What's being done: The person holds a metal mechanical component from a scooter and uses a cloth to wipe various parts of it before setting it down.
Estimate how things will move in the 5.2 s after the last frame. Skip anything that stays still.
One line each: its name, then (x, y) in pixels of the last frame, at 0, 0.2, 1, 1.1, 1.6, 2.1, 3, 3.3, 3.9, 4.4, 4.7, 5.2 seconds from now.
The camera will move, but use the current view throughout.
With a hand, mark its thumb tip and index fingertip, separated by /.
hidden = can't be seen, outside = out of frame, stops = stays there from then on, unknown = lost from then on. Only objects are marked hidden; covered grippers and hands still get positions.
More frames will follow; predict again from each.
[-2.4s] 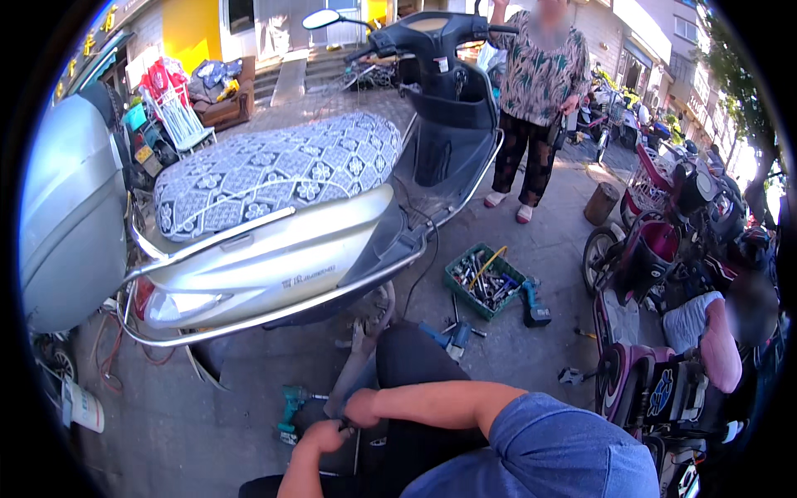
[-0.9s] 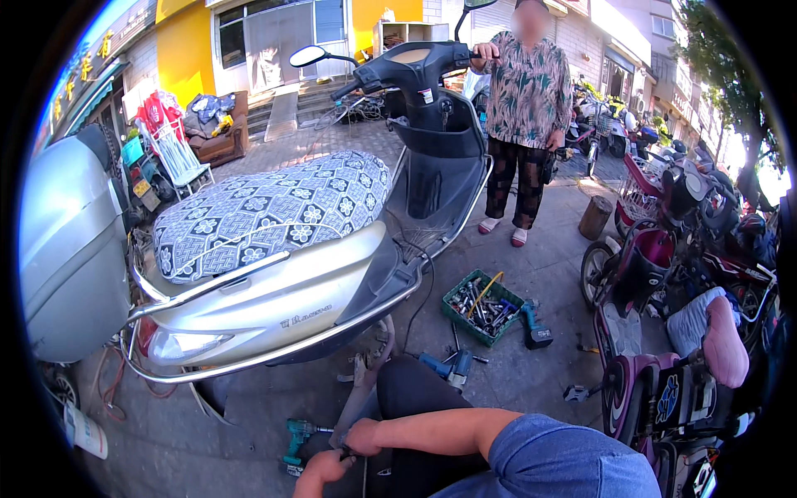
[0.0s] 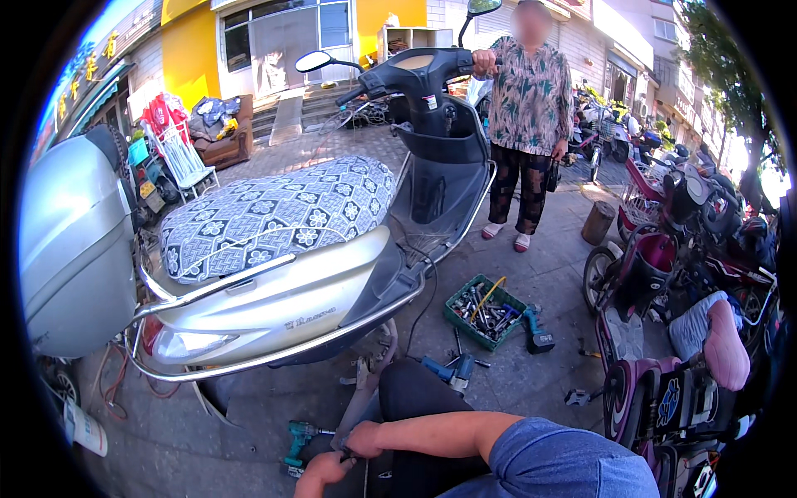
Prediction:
ring-shaped metal brake shoe assembly: (345, 461) (339, 447) (336, 463) (332, 462) (318, 448) (326, 452) (333, 428) (330, 435) (325, 437) (333, 424) (331, 423) (322, 428)
small gray abrasive cloth: (346, 449) (340, 431) (508, 361) (470, 319) (352, 376) (493, 309) (345, 419) (338, 426) (327, 432) (348, 414) (346, 412) (340, 419)
left hand: (354, 461)/(346, 459) (350, 455)/(341, 452) (349, 469)/(340, 463) (347, 464)/(338, 459) (325, 445)/(321, 444) (338, 448)/(330, 446) (315, 435)/(322, 432) (322, 437)/(329, 439) (328, 439)/(333, 438) (311, 431)/(319, 428) (308, 429)/(324, 423) (299, 429)/(314, 419)
right hand: (358, 453)/(358, 448) (353, 447)/(353, 438) (499, 344)/(500, 354) (464, 324)/(469, 329) (363, 390)/(372, 383) (489, 317)/(493, 318) (337, 418)/(335, 425) (332, 424)/(328, 425) (329, 446)/(325, 446) (341, 410)/(337, 416) (340, 410)/(336, 415) (333, 420)/(331, 426)

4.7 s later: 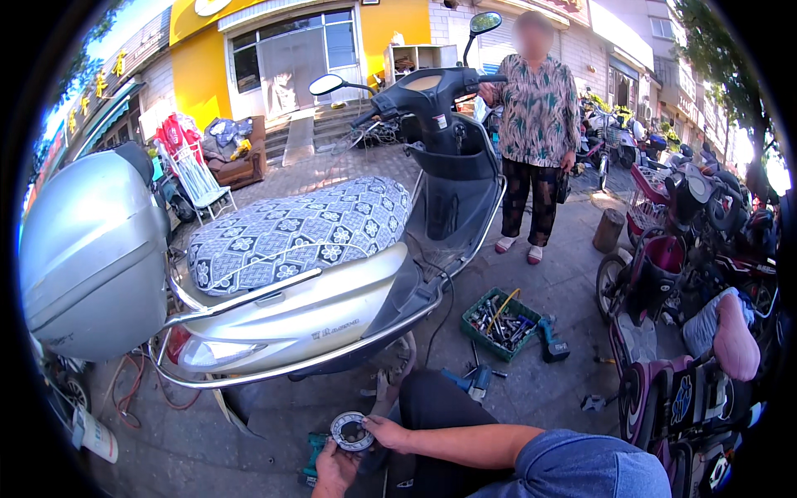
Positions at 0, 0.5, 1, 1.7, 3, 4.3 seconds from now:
ring-shaped metal brake shoe assembly: (352, 432) (343, 437) (339, 443) (355, 460) (358, 449) (360, 430)
small gray abrasive cloth: (367, 422) (361, 428) (357, 437) (356, 443) (356, 431) (362, 417)
left hand: (329, 438)/(345, 432) (321, 438)/(336, 428) (316, 440)/(328, 439) (334, 442)/(343, 446) (339, 432)/(342, 436) (354, 432)/(359, 438)
right hand: (361, 420)/(357, 425) (355, 428)/(352, 435) (350, 435)/(355, 442) (352, 447)/(347, 446) (354, 431)/(355, 438) (362, 415)/(355, 425)

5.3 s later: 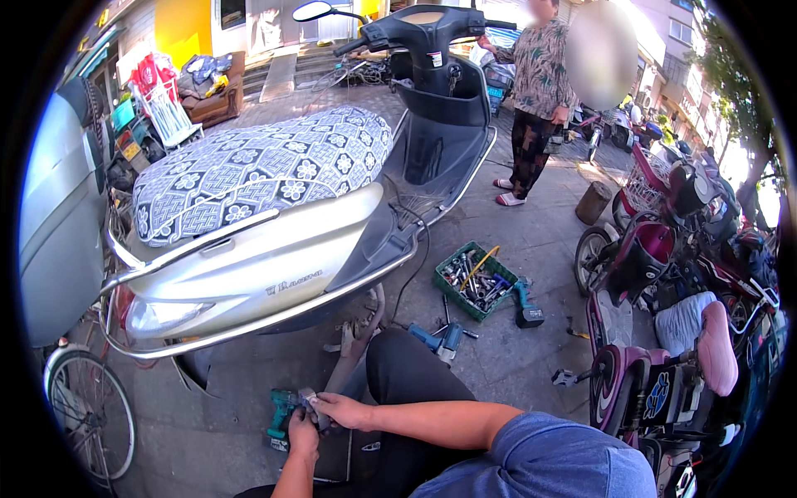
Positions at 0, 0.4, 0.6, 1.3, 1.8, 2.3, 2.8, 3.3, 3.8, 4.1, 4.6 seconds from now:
small gray abrasive cloth: (309, 397) (309, 402) (310, 401) (311, 407) (312, 407) (312, 407) (326, 393) (326, 393) (313, 399) stops
right hand: (311, 401)/(307, 409) (312, 406)/(308, 413) (310, 406)/(309, 414) (311, 410)/(308, 417) (312, 411)/(308, 416) (314, 415)/(309, 418) (322, 389)/(313, 392) (321, 392)/(313, 395) (316, 401)/(309, 405) stops

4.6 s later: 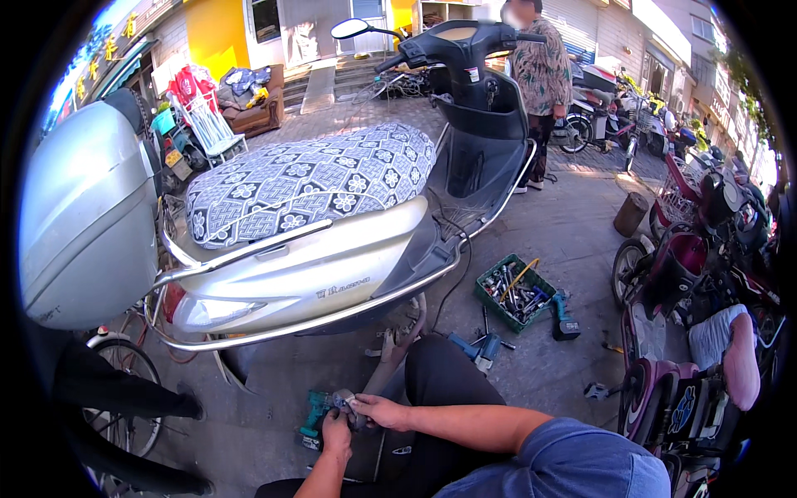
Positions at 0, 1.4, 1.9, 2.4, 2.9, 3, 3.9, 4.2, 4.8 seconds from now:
ring-shaped metal brake shoe assembly: (345, 410) (312, 433) (346, 437) (350, 440) (354, 437) (356, 437) (355, 439) (354, 441) (347, 442)
small gray abrasive cloth: (347, 400) (326, 320) (374, 427) (376, 421) (378, 423) (381, 425) hidden hidden hidden
left hand: (345, 408)/(351, 409) (328, 394)/(316, 405) (359, 439)/(350, 435) (363, 446)/(351, 443) (366, 441)/(355, 437) (367, 441)/(356, 436) (366, 442)/(357, 438) (366, 442)/(357, 438) (361, 445)/(350, 440)
right hand: (351, 403)/(344, 408) (335, 350)/(336, 338) (384, 434)/(388, 426) (387, 436)/(395, 429) (390, 435)/(395, 429) (391, 435)/(396, 430) (397, 434)/(399, 431) (396, 434)/(397, 432) (390, 438)/(393, 436)

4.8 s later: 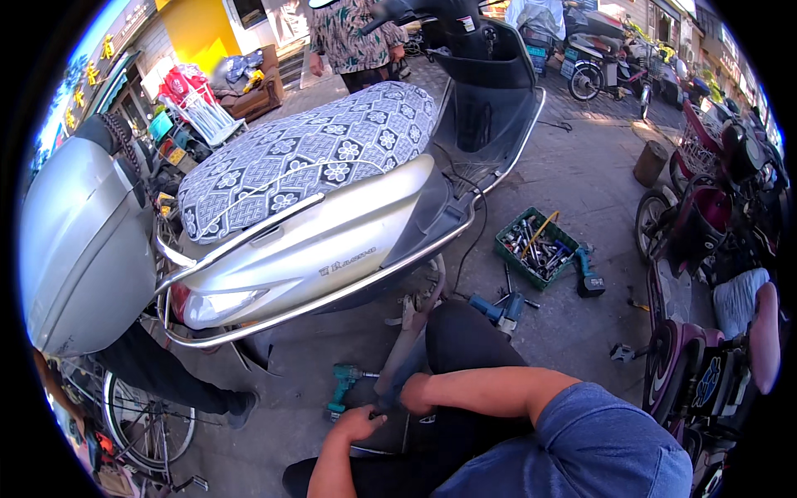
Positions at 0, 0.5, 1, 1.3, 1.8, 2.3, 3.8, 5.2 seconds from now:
left hand: (386, 419)/(375, 413) (374, 402)/(361, 401) (382, 412)/(370, 410) (380, 408)/(371, 406) (379, 409)/(370, 405) (381, 415)/(371, 411) (384, 412)/(375, 411) (380, 409)/(366, 398)

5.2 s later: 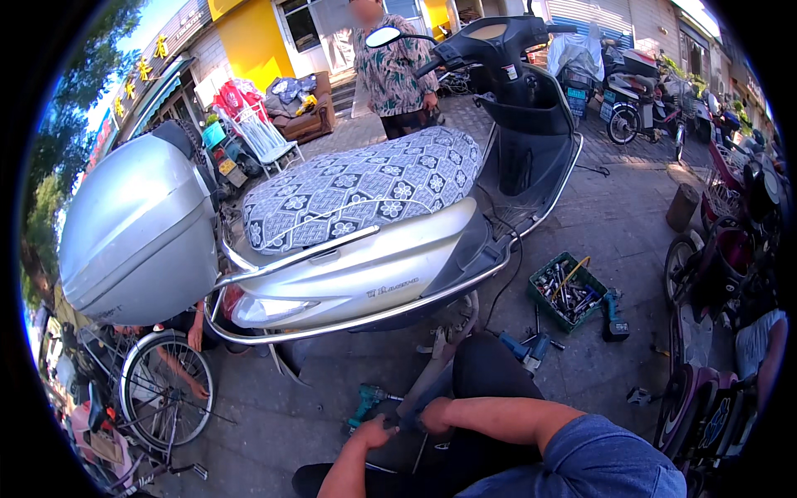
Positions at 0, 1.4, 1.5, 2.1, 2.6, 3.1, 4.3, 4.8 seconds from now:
ring-shaped metal brake shoe assembly: (387, 426) (387, 426) (387, 424) (366, 426) (376, 417) (386, 419) (367, 418) (362, 429)
small gray abrasive cloth: hidden hidden hidden (400, 378) (408, 395) (408, 404) (405, 393) (409, 385)
left hand: (398, 428)/(386, 417) (396, 429)/(385, 420) (396, 428)/(384, 418) (368, 406)/(368, 415) (384, 411)/(377, 416) (393, 419)/(383, 421) (375, 412)/(370, 418) (367, 410)/(363, 415)
right hand: (433, 428)/(433, 425) (430, 428)/(433, 425) (427, 426)/(431, 423) (400, 385)/(411, 384) (406, 402)/(418, 397) (409, 408)/(421, 401) (403, 400)/(416, 397) (406, 390)/(416, 389)

